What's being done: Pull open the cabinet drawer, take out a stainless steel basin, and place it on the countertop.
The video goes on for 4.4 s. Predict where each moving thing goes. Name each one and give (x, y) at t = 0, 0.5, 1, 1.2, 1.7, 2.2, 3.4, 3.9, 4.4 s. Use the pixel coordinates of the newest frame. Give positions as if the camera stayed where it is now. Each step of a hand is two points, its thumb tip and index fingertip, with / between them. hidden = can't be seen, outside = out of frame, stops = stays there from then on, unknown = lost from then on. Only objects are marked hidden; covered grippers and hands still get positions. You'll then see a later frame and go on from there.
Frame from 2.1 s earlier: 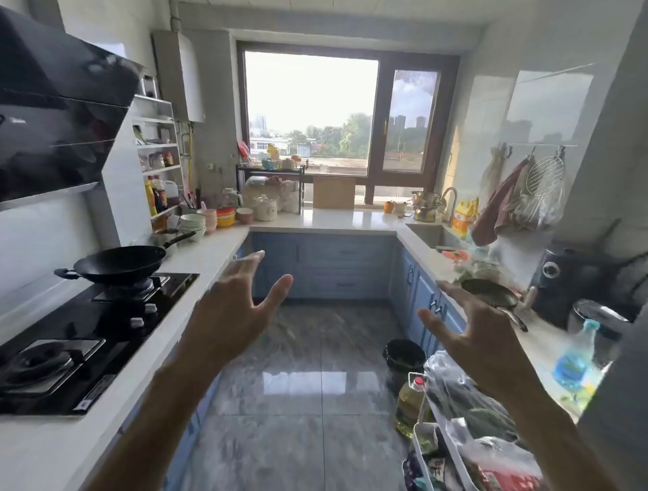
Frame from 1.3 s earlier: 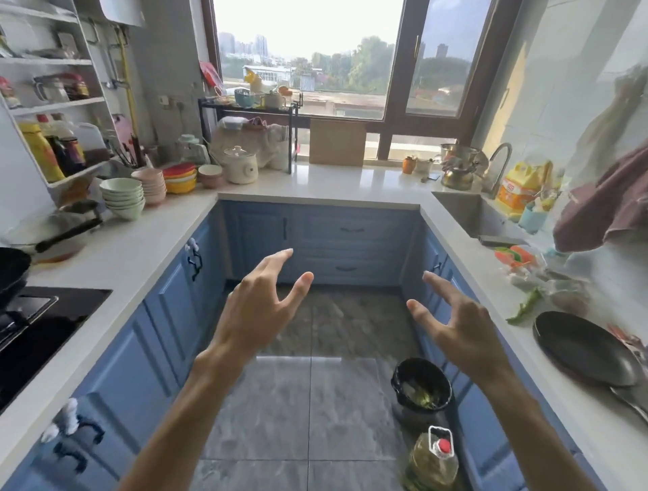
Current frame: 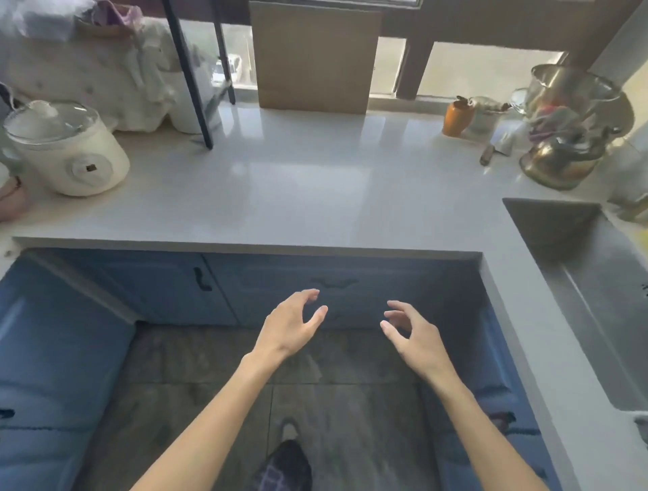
blue cabinet drawer with wire rack: (332, 280) (332, 280) (335, 280) (336, 283) (336, 328) (335, 359) (340, 377) stops
stainless steel basin with two black handles: hidden hidden hidden hidden (324, 301) (324, 301) (324, 301) (320, 357) (321, 364)
left hand: (324, 307)/(318, 291) (331, 287)/(327, 279) (329, 289)/(326, 292) (329, 297)/(326, 298) (331, 360)/(329, 359) (329, 396)/(329, 392) (284, 334)/(287, 327) (274, 336)/(275, 332) (276, 331)/(281, 323)
right hand: (383, 325)/(385, 306) (353, 290)/(352, 283) (343, 288)/(343, 289) (343, 295)/(344, 297) (348, 358)/(346, 359) (349, 394)/(346, 390) (410, 349)/(406, 342) (387, 336)/(385, 329) (387, 339)/(382, 331)

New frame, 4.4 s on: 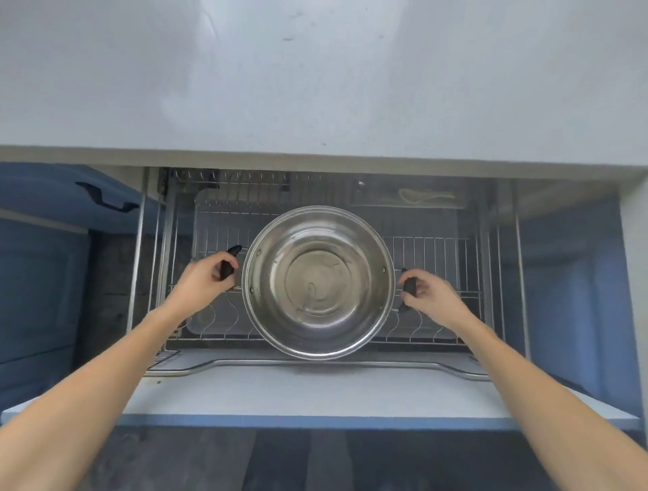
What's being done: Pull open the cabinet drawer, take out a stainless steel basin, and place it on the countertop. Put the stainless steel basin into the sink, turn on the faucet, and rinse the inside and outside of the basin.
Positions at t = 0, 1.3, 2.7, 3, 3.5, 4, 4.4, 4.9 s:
blue cabinet drawer with wire rack: (319, 375) (319, 375) (320, 330) (323, 320) (327, 249) (329, 206) (328, 207) hidden
stainless steel basin with two black handles: (318, 282) (353, 59) hidden hidden hidden (341, 12) stops
left hand: (233, 281)/(239, 271) outside (316, 400)/(313, 374) (311, 381)/(310, 375) (311, 304)/(310, 299) (318, 237)/(318, 231) (316, 222)/(316, 217) (196, 117)/(199, 115)
right hand: (404, 300)/(399, 287) (492, 37)/(486, 22) (338, 409)/(339, 387) (340, 384)/(341, 374) (336, 304)/(335, 297) (339, 238)/(341, 235) (339, 223)/(339, 217) (481, 167)/(480, 147)

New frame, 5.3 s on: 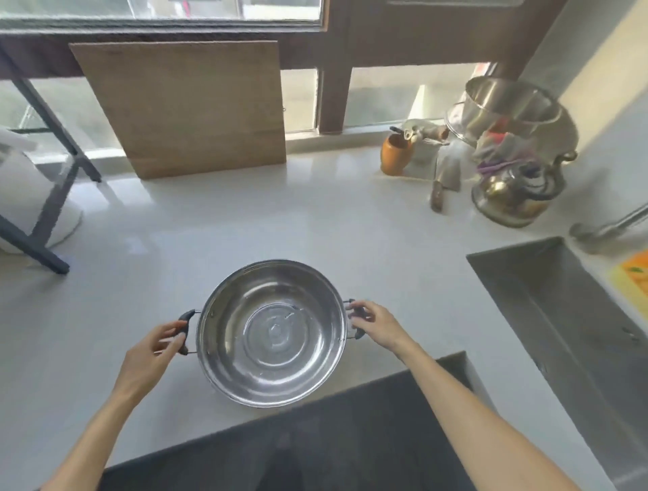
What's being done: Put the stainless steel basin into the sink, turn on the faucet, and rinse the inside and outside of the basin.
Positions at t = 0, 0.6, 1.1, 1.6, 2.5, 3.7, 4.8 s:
stainless steel basin with two black handles: (272, 333) (408, 318) (609, 350) (544, 347) (534, 346) (538, 341) (572, 340)
left hand: (183, 337)/(187, 327) (335, 262)/(340, 255) (542, 274)/(551, 274) (506, 297)/(506, 294) (595, 238)/(583, 235) (497, 296)/(501, 283) (503, 295)/(502, 290)
right hand: (354, 320)/(348, 311) (504, 367)/(511, 358) outside (592, 408)/(596, 399) (592, 427)/(596, 421) (587, 398)/(591, 388) (647, 393)/outside

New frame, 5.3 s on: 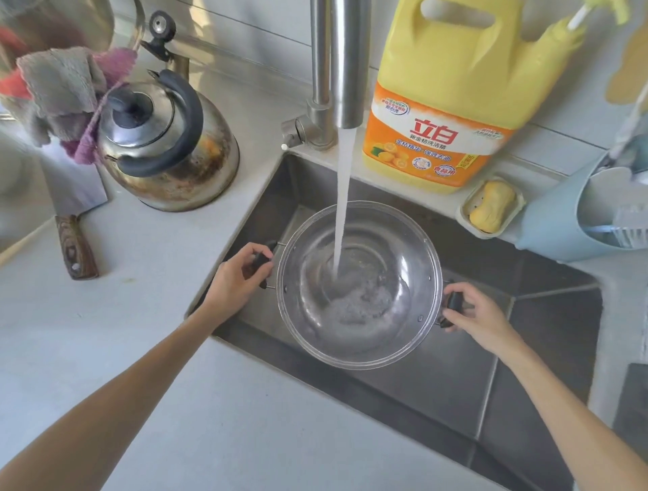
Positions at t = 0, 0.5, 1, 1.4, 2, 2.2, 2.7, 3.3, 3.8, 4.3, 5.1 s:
stainless steel basin with two black handles: (359, 284) (365, 309) (371, 296) (364, 280) (368, 280) (366, 280) (366, 280) (368, 286) (373, 264) (363, 259) (358, 277)
left hand: (269, 265)/(269, 257) (277, 278)/(280, 274) (281, 292)/(281, 292) (271, 278)/(271, 277) (275, 278)/(265, 269) (275, 277)/(262, 259) (275, 279)/(271, 266) (277, 279)/(278, 262) (268, 255)/(280, 255) (265, 246)/(277, 253) (269, 258)/(276, 255)
right hand: (445, 314)/(441, 298) (451, 323)/(443, 306) (459, 304)/(457, 286) (450, 308)/(451, 296) (454, 308)/(461, 302) (453, 308)/(461, 302) (453, 304)/(449, 289) (457, 301)/(449, 293) (466, 289)/(458, 277) (457, 303)/(450, 288) (457, 296)/(447, 286)

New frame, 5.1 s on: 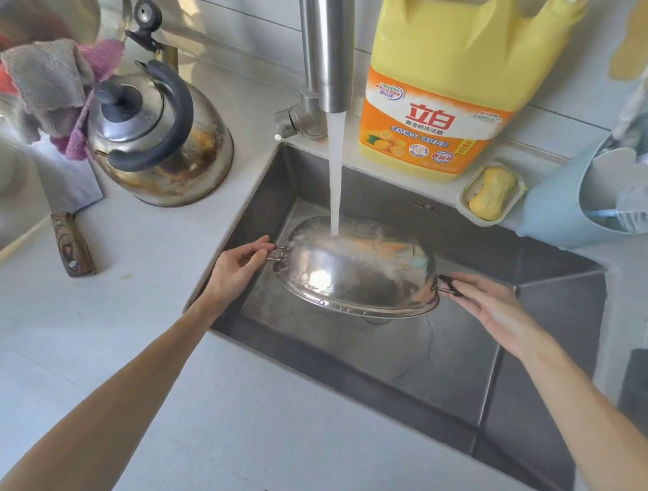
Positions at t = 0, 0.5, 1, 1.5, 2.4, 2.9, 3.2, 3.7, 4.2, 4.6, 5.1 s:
stainless steel basin with two black handles: (356, 268) (355, 273) (368, 272) (365, 256) (350, 264) (343, 259) (351, 257) (366, 272) (351, 271) (351, 258) (352, 288)
left hand: (267, 251)/(274, 249) (267, 262)/(270, 247) (277, 260)/(278, 241) (271, 236)/(275, 237) (270, 283)/(270, 272) (263, 282)/(252, 264) (266, 273)/(249, 258) (275, 278)/(265, 258) (266, 285)/(252, 264) (271, 280)/(252, 258) (262, 270)/(264, 257)
right hand: (457, 286)/(448, 276) (453, 285)/(446, 272) (461, 293)/(453, 275) (460, 276)/(449, 271) (451, 238)/(444, 227) (437, 279)/(433, 249) (445, 286)/(444, 268) (457, 298)/(453, 284) (448, 287)/(440, 270) (454, 271)/(467, 247) (455, 283)/(447, 269)

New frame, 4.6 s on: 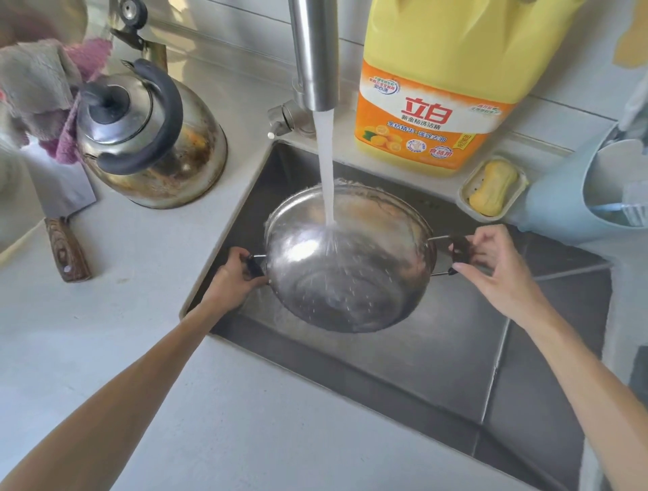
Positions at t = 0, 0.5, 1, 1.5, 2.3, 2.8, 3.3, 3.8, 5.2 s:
stainless steel basin with two black handles: (349, 257) (351, 288) (364, 276) (374, 281) (357, 285) (357, 286) (357, 286) (357, 286) (365, 288)
left hand: (269, 280)/(250, 258) (260, 270)/(262, 257) (263, 279)/(275, 252) (273, 283)/(280, 260) (280, 284)/(283, 267) (283, 118)/(262, 105) (272, 134)/(271, 133) (273, 139)/(269, 134) (282, 283)/(286, 271)
right hand: (454, 269)/(467, 244) (456, 281)/(447, 267) (475, 280)/(453, 264) (470, 281)/(463, 266) (429, 304)/(430, 290) (467, 312)/(460, 301) (467, 327)/(459, 314) (466, 322)/(458, 310) (448, 305)/(445, 291)

